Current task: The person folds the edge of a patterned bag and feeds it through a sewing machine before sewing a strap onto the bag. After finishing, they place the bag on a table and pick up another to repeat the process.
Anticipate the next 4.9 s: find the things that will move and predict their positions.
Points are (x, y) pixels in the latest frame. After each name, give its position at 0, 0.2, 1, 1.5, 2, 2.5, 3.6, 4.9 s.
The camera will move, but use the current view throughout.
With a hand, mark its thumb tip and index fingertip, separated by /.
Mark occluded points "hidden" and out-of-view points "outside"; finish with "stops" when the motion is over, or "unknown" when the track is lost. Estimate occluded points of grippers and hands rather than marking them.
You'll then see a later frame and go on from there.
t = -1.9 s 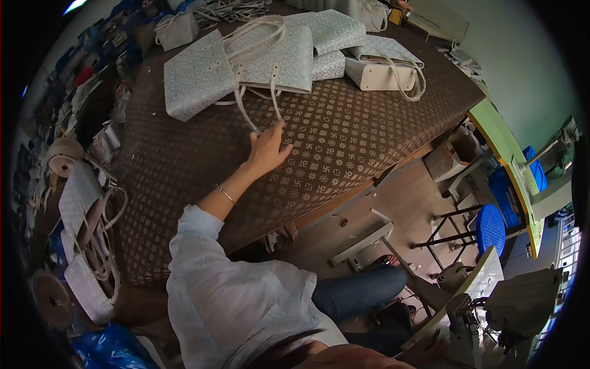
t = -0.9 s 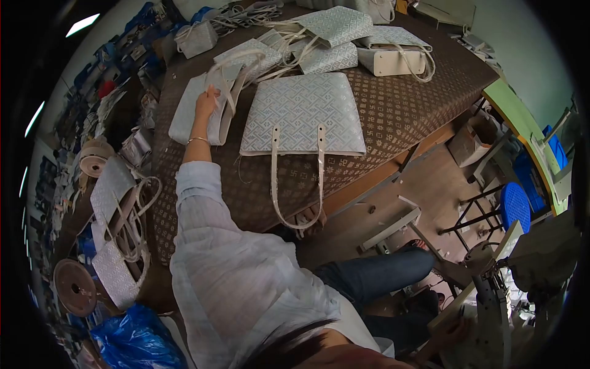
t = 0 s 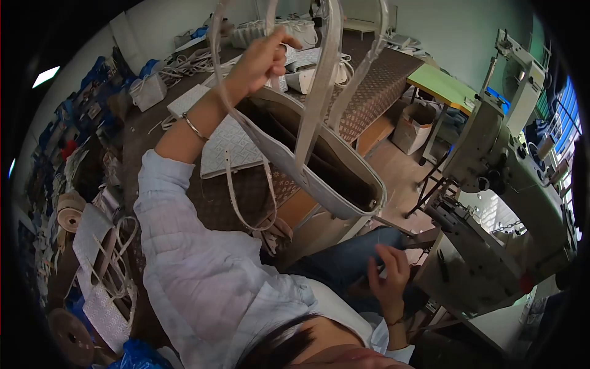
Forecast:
white lattice-and-flower tote bag: (309, 161) (338, 176) (312, 181) (315, 213) (324, 222) (333, 231) (373, 210) (390, 189)
left hand: (281, 28)/(298, 47) (302, 54)/(318, 73) (318, 83)/(336, 97) (337, 137)/(340, 144) (378, 191)/(382, 193) (391, 203)/(391, 203) (428, 165)/(434, 181) (450, 188)/(455, 185)
right hand: (371, 261)/(380, 247) (343, 249)/(370, 223) (331, 215)/(338, 199) (315, 213)/(327, 203) (366, 218)/(372, 219) (376, 222)/(376, 229) (413, 214)/(406, 224) (438, 206)/(435, 206)

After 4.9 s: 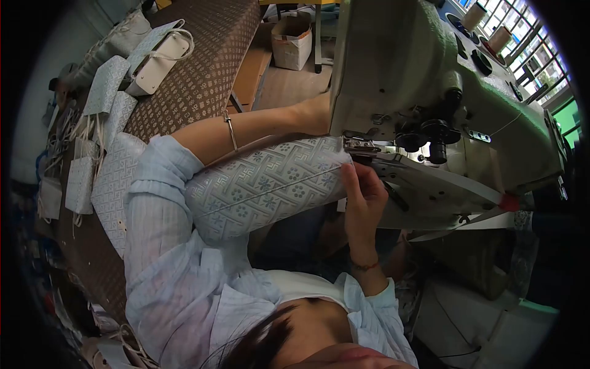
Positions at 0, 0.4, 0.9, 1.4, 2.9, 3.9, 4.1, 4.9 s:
white lattice-and-flower tote bag: (267, 187) (268, 154) (270, 148) (273, 144) (276, 167) (267, 185) stops
left hand: (356, 125)/(363, 115) (361, 122)/(366, 114) (367, 117)/(372, 111) (368, 115)/(373, 109) (373, 245)/(377, 209) (188, 205)/(211, 163) (186, 206)/(209, 168) (179, 168)/(198, 150)
right hand: (347, 168)/(344, 165) (336, 175)/(329, 173) (341, 164)/(327, 165) (338, 170)/(328, 167) (404, 216)/(411, 212) (343, 170)/(333, 170) stops

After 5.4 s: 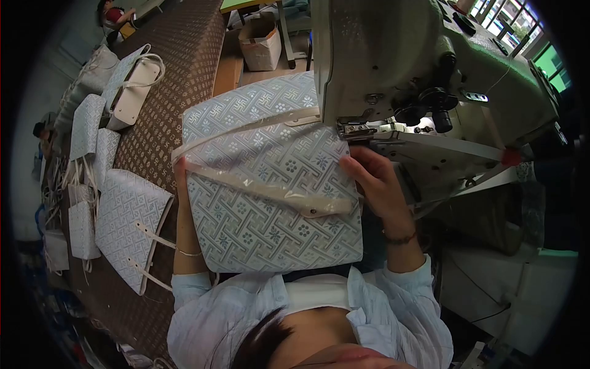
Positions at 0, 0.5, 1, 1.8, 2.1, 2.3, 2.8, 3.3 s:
white lattice-and-flower tote bag: (269, 175) (266, 157) (263, 144) (263, 161) (274, 162) (281, 168) (277, 151) (276, 167)
left hand: (176, 159)/(189, 149) (177, 130)/(194, 127) (180, 107)/(219, 104) (176, 164)/(192, 128) (271, 202)/(308, 159) (278, 181)/(315, 157) (283, 154)/(327, 151) (287, 159)/(324, 153)
right hand: (346, 161)/(335, 158) (346, 159)/(336, 157) (346, 165)/(337, 157) (342, 157)/(332, 168) (343, 156)/(341, 156) (343, 159)/(335, 158) (349, 151)/(339, 151) (347, 143)/(331, 150)

